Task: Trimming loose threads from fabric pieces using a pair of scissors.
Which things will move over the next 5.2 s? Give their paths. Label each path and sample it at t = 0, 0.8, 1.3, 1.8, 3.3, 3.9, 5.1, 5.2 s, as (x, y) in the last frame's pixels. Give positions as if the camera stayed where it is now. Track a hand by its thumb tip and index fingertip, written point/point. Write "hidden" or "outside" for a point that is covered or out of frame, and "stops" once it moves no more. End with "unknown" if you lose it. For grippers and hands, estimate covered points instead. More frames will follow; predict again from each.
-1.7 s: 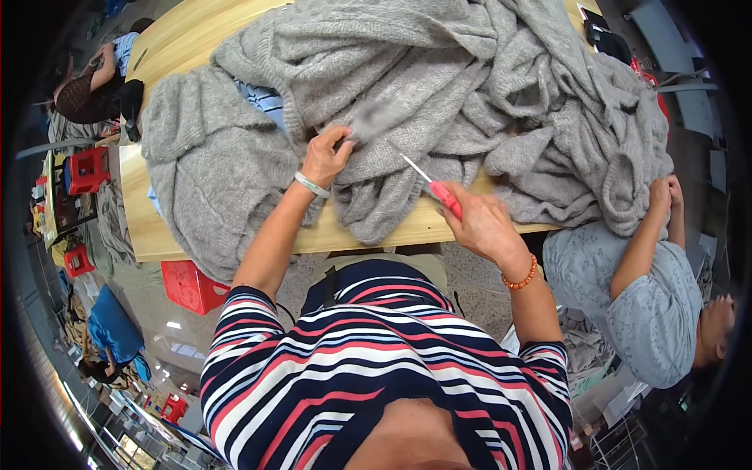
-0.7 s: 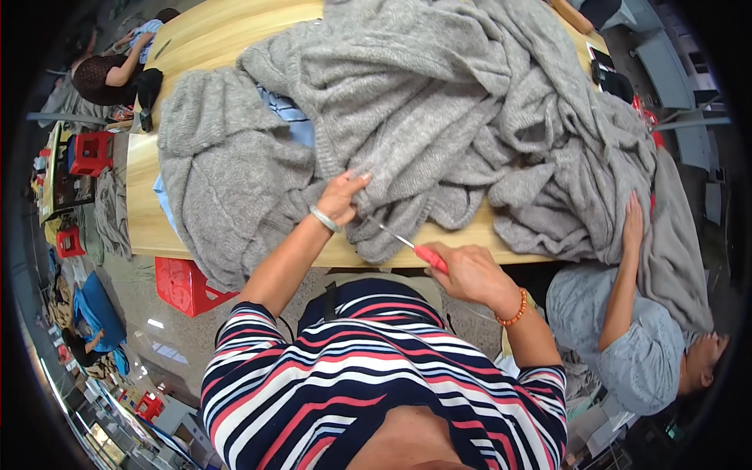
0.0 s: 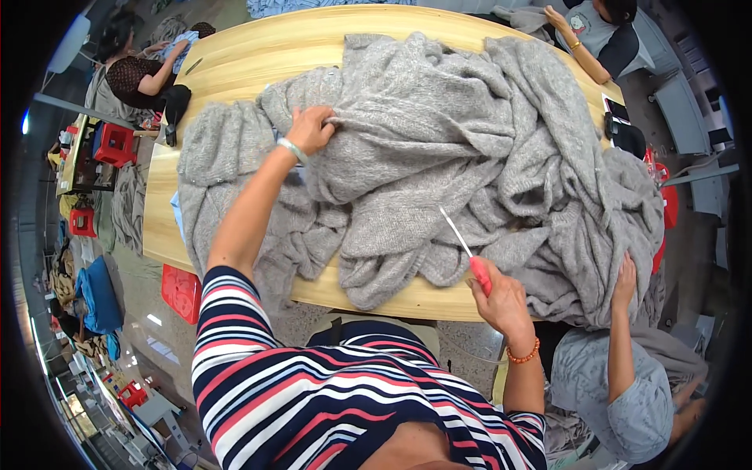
red-handled tool with metal tip: (475, 263) (248, 323) (214, 269) (216, 275) (242, 206) (235, 204) (331, 218) (333, 212)
grey knit cardigan: (405, 129) (112, 316) (155, 221) (139, 234) (207, 237) (201, 238) (199, 227) (218, 212)
left hand: (327, 125)/(328, 117) (90, 257)/(96, 230) (81, 103)/(87, 91) (65, 145)/(84, 132) (195, 174)/(200, 176) (192, 172)/(189, 174) (130, 139)/(124, 134) (168, 123)/(153, 113)
right hand: (472, 284)/(474, 261) (275, 334)/(253, 319) (227, 291)/(217, 271) (232, 287)/(216, 266) (253, 220)/(246, 200) (246, 221)/(241, 200) (335, 235)/(332, 209) (343, 235)/(341, 209)

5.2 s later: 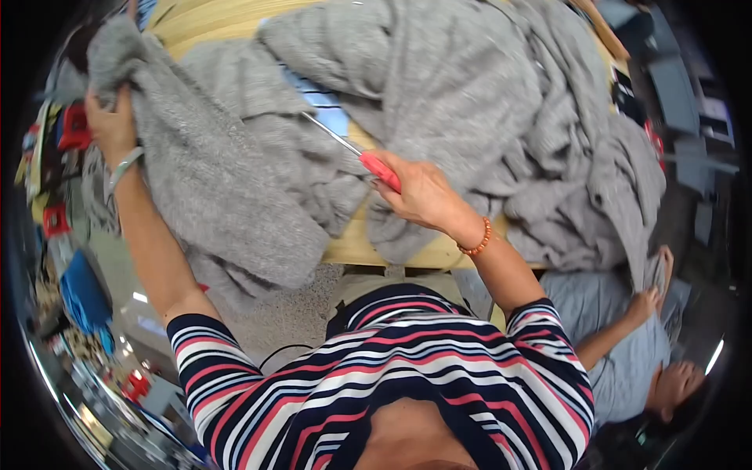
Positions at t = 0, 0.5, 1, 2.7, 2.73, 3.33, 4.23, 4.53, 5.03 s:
red-handled tool with metal tip: (368, 160) (533, 166) (548, 169) (466, 236) (467, 234) (492, 203) (505, 207) (502, 218) (505, 200)
grey knit cardigan: (211, 182) (288, 147) stops
grey knit cardigan: (452, 100) (452, 100) (500, 139) (449, 104) (447, 102) (430, 96) (440, 102) (427, 104) (429, 102)
left hand: (129, 88)/(108, 83) (318, 110)/(308, 74) (527, 153)/(521, 128) (458, 132)/(473, 119) (451, 132)/(466, 120) (435, 137)/(452, 119) (470, 167)/(480, 143) (455, 172)/(469, 149) (455, 173)/(468, 150)
right hand: (384, 186)/(376, 155) (521, 179)/(525, 161) (543, 184)/(545, 165) (473, 250)/(474, 230) (475, 250)/(476, 229) (493, 222)/(496, 200) (505, 225)/(508, 208) (504, 237)/(506, 222) (509, 218)/(510, 203)

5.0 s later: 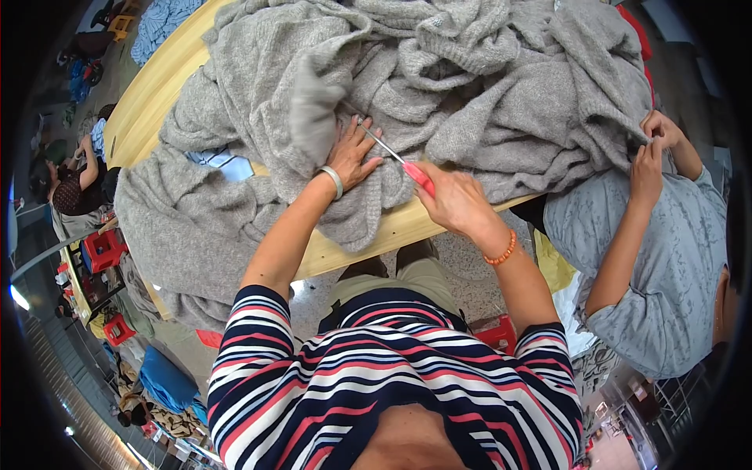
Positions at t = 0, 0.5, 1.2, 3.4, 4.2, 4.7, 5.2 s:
red-handled tool with metal tip: (410, 169) (425, 195) (427, 160) (364, 87) (385, 216) (391, 226) (389, 245)
grey knit cardigan: (323, 106) (315, 106) (307, 124) (230, 250) (334, 165) (324, 169) (326, 170)
left hand: (377, 159)/(380, 131) (378, 164)/(376, 132) (369, 213)/(352, 187) unknown
right hand: (421, 188)/(421, 170) (436, 218)/(435, 196) (433, 182)/(432, 156) (356, 137)/(355, 118) (391, 236)/(401, 221) (397, 243)/(397, 225) (398, 265)/(409, 251)

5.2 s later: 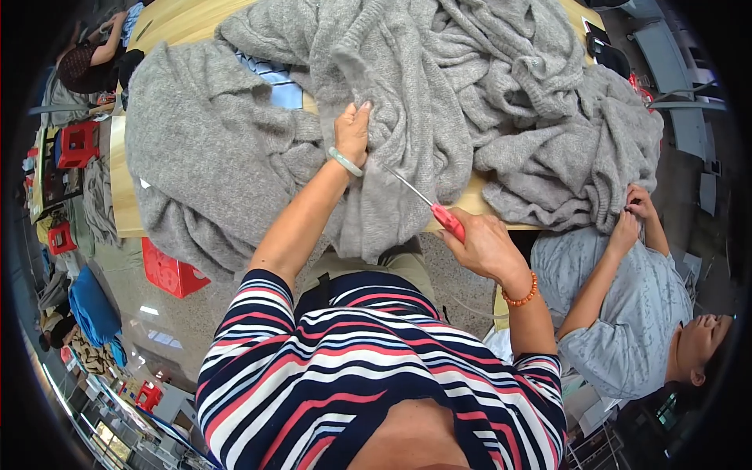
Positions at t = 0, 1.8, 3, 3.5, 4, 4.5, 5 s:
red-handled tool with metal tip: (438, 210) (481, 112) (404, 103) (454, 115) (478, 127) (434, 137) (431, 139)
grey knit cardigan: (388, 123) (346, 91) (198, 156) stops
grey knit cardigan: hidden hidden (311, 2) (332, 12) (346, 55) (339, 63) (337, 64)
left hand: (369, 103)/(374, 103) (206, 89)/(212, 48) (198, 62)/(176, 32) (369, 64)/(350, 46) (389, 122)/(374, 96) (382, 121)/(378, 91) (385, 127)/(383, 100)
right hand: (444, 231)/(454, 222) (479, 134)/(479, 119) (391, 121)/(395, 109) (449, 132)/(446, 117) (479, 144)/(477, 129) (446, 156)/(446, 143) (446, 157)/(441, 140)

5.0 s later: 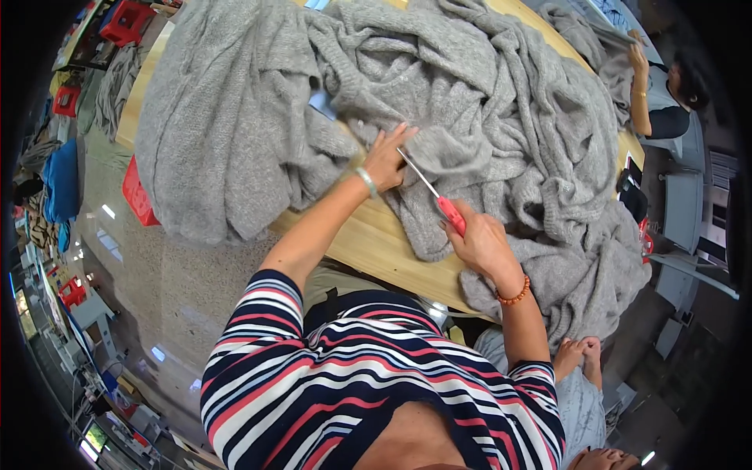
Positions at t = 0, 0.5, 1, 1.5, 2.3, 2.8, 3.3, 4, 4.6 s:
red-handled tool with metal tip: (443, 203) (418, 193) (415, 197) (476, 188) (516, 196) (516, 164) (488, 78) (556, 162) (479, 278)
grey knit cardigan: (394, 88) (404, 92) (398, 91) (409, 108) (445, 136) (468, 140) (457, 132) (468, 153) (461, 158)
left hand: (405, 166)/(415, 140) (359, 111)/(358, 109) (357, 110)/(358, 116) (407, 258)/(422, 248) (459, 103)/(463, 86) (446, 215)/(455, 200) (459, 236)/(465, 218) (450, 220)/(451, 209) (438, 198)/(440, 196)
right hand: (448, 226)/(451, 208) (426, 213)/(429, 198) (424, 215)/(430, 201) (460, 209)/(461, 191) (503, 206)/(505, 189) (494, 184)/(514, 162) (466, 104)/(492, 97) (540, 174)/(542, 167) (472, 295)/(480, 279)

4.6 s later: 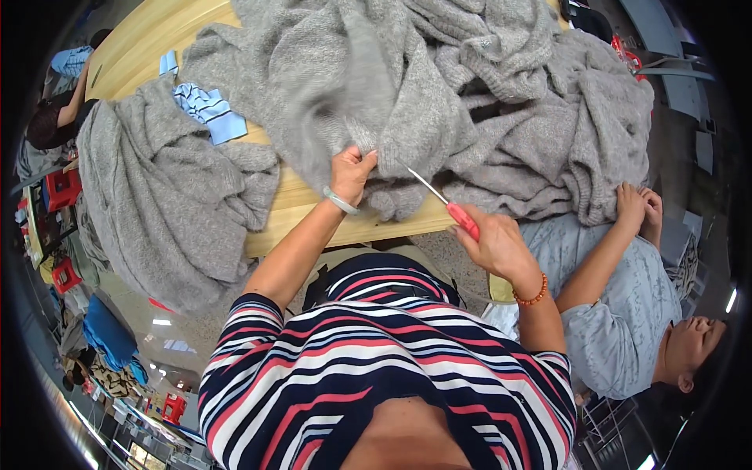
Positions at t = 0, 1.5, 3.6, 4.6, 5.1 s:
red-handled tool with metal tip: (455, 210) (444, 173) (179, 233) (452, 89) (538, 152)
grey knit cardigan: (364, 106) (364, 92) (138, 212) (139, 165) (139, 165)
left hand: (377, 153)/(379, 148) (369, 99)/(362, 108) (44, 170)/(40, 165) unknown
right hand: (455, 231)/(458, 210) (452, 187)/(456, 170) (184, 255)/(180, 241) (438, 103)/(446, 88) (530, 157)/(530, 145)

